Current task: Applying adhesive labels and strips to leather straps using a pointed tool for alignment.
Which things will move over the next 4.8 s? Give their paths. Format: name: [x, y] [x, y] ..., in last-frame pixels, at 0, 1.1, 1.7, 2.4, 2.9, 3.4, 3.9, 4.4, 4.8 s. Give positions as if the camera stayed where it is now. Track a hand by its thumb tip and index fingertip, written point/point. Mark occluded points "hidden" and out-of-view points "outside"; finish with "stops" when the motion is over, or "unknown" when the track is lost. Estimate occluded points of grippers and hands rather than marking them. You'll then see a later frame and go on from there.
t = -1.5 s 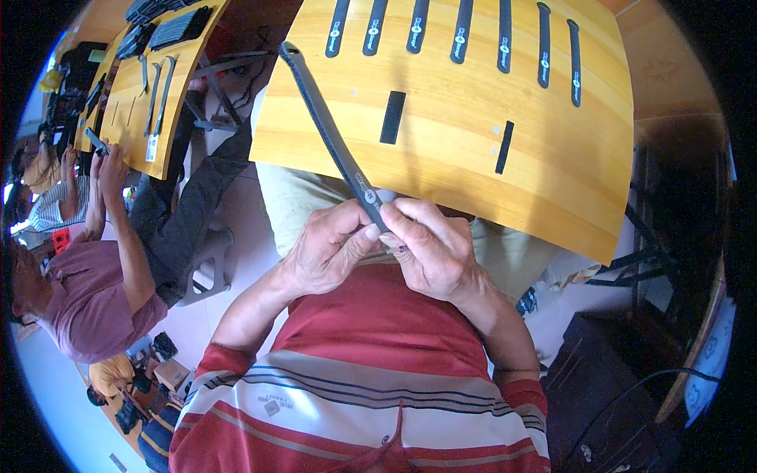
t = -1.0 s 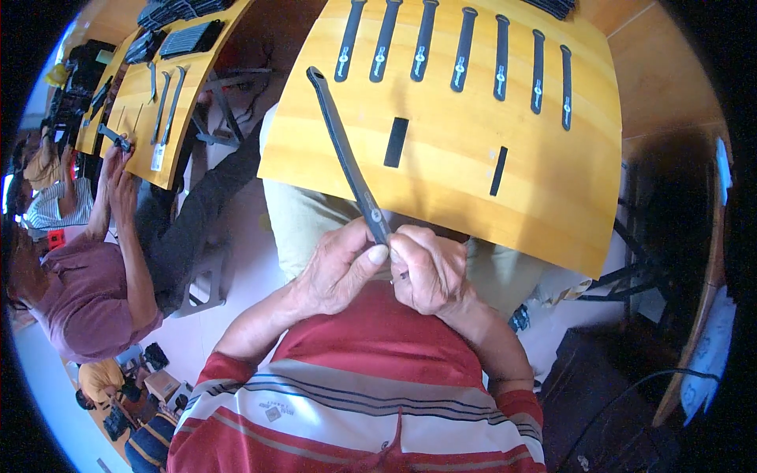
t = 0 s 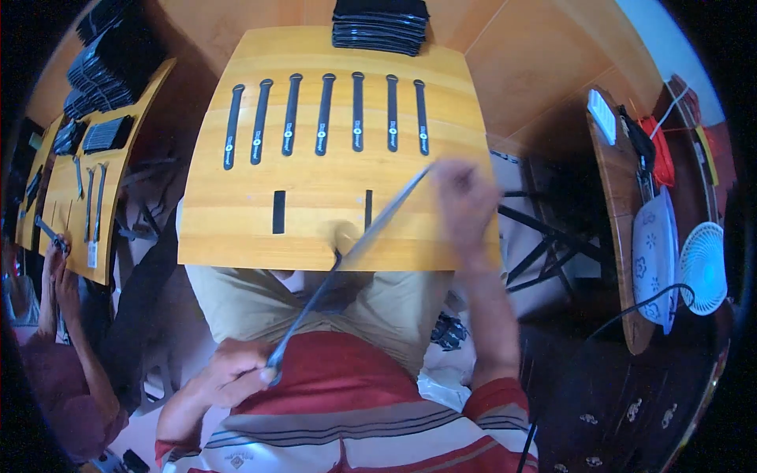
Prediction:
black strap with white logo: [384, 215] [454, 120] stops
black strap with white logo: [305, 312] [210, 279] [178, 275] [191, 290] [191, 296] [199, 348] [238, 358] [237, 353] [219, 329]
left hand: [270, 371]/[262, 377] [257, 369]/[248, 356] [255, 326]/[232, 307] [281, 315]/[275, 299] [284, 313]/[277, 299] [283, 317]/[277, 310] [289, 325]/[280, 323] [287, 325]/[283, 322] [291, 322]/[284, 315]
right hand: [441, 174]/[442, 177] [455, 159]/[458, 153] [406, 208]/[412, 189] [302, 319]/[293, 296] [306, 316]/[295, 296] [308, 320]/[301, 310] [319, 324]/[309, 317] [316, 322]/[314, 323] [309, 324]/[303, 328]

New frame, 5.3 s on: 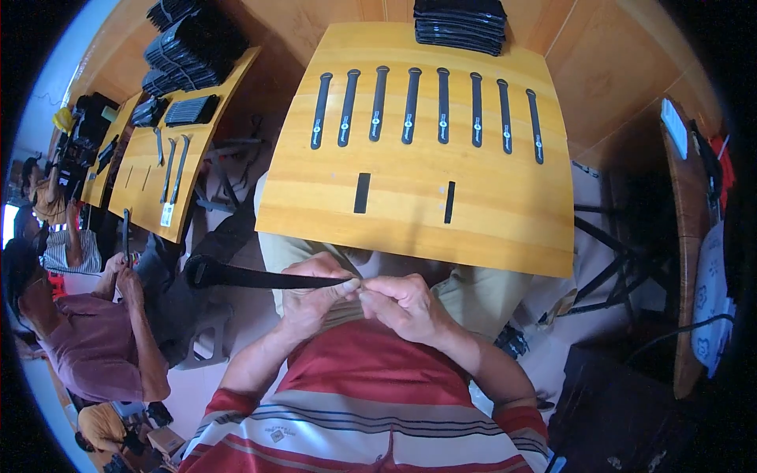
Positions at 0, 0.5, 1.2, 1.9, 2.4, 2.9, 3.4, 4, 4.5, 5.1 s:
black strap with white logo: [272, 280] [303, 224] [331, 217] [334, 224] [549, 176] [598, 151] [586, 165] [562, 162] stops
black strap with white logo: hidden hidden hidden hidden [401, 293] [294, 302] [301, 280] [305, 282] [307, 284] [312, 289]
left hand: [355, 285]/[350, 283] [361, 266]/[345, 255] [362, 296]/[355, 292] [359, 307]/[357, 304] [322, 363]/[312, 360] [291, 346]/[277, 341] [295, 339]/[279, 338] [298, 339]/[284, 336] [303, 341]/[287, 338] [306, 347]/[290, 342]
right hand: [364, 296]/[353, 302] [373, 287]/[366, 267] [384, 298]/[370, 286] [362, 314]/[366, 301] [604, 150]/[601, 150] [629, 204]/[625, 206] [604, 210]/[605, 211] [569, 206]/[571, 202] [562, 204]/[565, 200] [553, 229]/[558, 224]

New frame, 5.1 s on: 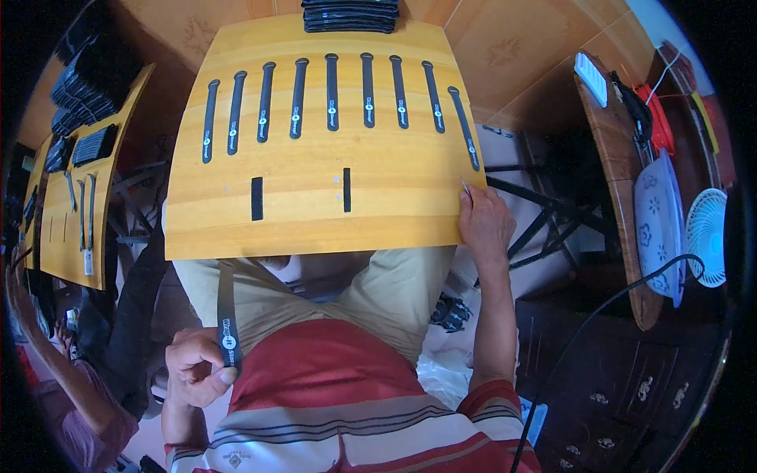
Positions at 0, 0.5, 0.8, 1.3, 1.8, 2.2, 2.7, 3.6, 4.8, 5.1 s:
black strap with white logo: [226, 310] [239, 314] [286, 299] [276, 306] [302, 247] [300, 209] [301, 193] [305, 189] stops
thin pointed metal tool: [467, 193] [471, 210] stops
left hand: [235, 371]/[221, 368] [255, 376]/[242, 374] [319, 376]/[304, 375] [257, 296]/[263, 286] [253, 254]/[257, 248] [247, 215]/[249, 209] [244, 198]/[247, 199] [249, 194]/[247, 197] stops
right hand: [466, 196]/[472, 190] [436, 229]/[436, 215] [301, 349]/[287, 318] [328, 333]/[310, 322] [355, 248]/[355, 238] [364, 210]/[360, 200] [372, 191]/[369, 181] [376, 185]/[375, 176] stops

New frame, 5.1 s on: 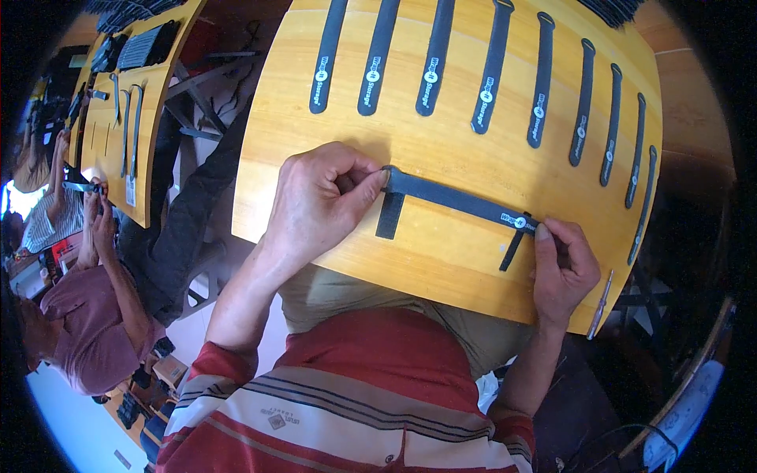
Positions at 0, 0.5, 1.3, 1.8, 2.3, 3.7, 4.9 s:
left hand: [379, 178]/[372, 177] [375, 177]/[367, 176] [371, 175]/[365, 175] [371, 173]/[365, 173] [376, 175]/[375, 166] [392, 171]/[377, 160] [361, 184]/[352, 162]
right hand: [540, 231]/[546, 224] [535, 228]/[540, 224] [535, 231]/[538, 227] [534, 232]/[535, 229] [535, 229]/[539, 226] [489, 256]/[526, 217] [623, 255]/[627, 242]

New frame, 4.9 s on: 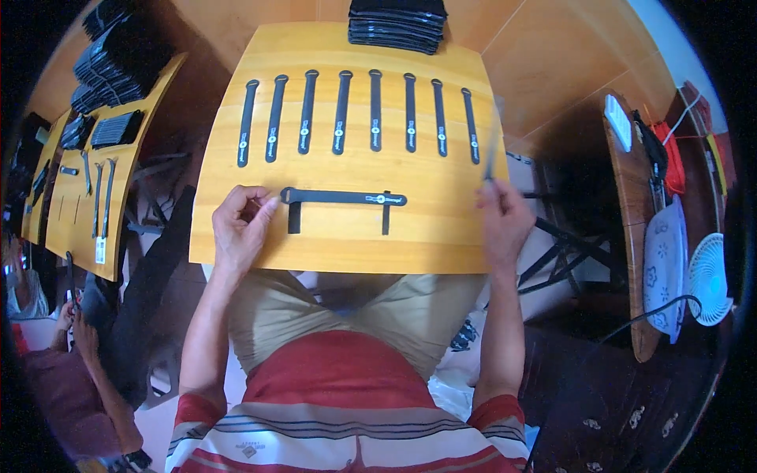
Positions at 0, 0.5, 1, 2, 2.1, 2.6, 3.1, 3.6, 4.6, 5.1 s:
black strap with white logo: [492, 144] [333, 256] [338, 232] [345, 212] [345, 212] [346, 212] [351, 217] [347, 211] stops
left hand: [274, 206]/[267, 193] [280, 247]/[278, 233] [277, 223]/[281, 220] [284, 208]/[281, 208] stops
right hand: [484, 192]/[484, 183] [373, 269]/[372, 259] [392, 243]/[390, 235] [411, 212]/[409, 206] [411, 212]/[408, 206] [410, 211]/[410, 206] [413, 211]/[411, 207] [412, 211]/[411, 206] [411, 213]/[412, 208] [405, 213]/[407, 208]

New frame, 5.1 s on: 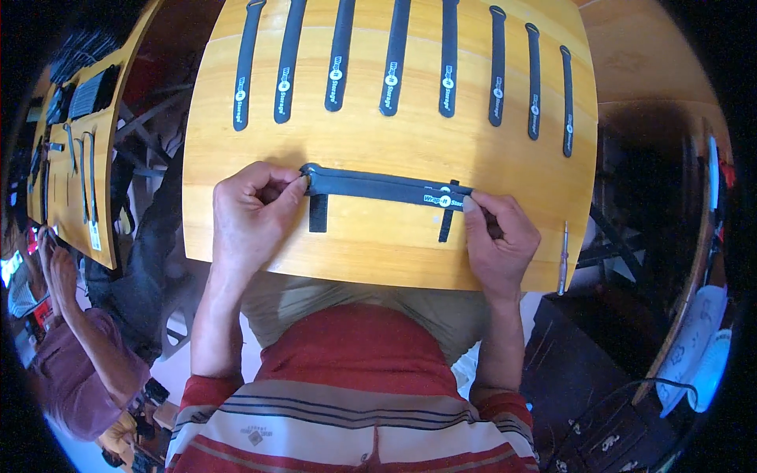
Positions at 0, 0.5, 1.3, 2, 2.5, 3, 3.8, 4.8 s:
black strap with white logo: [569, 101] [569, 101] [569, 101] [569, 101] [569, 101] [569, 101] [605, 162] [350, 269]
left hand: [298, 182]/[296, 184] [299, 182]/[297, 184] [304, 182]/[299, 181] [300, 180]/[304, 169] [300, 177]/[301, 165] [304, 178]/[302, 165] [298, 193]/[294, 177] [270, 243]/[279, 229]
right hand: [470, 204]/[474, 199] [469, 203]/[474, 198] [471, 199]/[475, 194] [469, 195]/[475, 188] [356, 226]/[371, 178] [472, 207]/[490, 185] [606, 172]/[609, 165] [427, 294]/[423, 285]

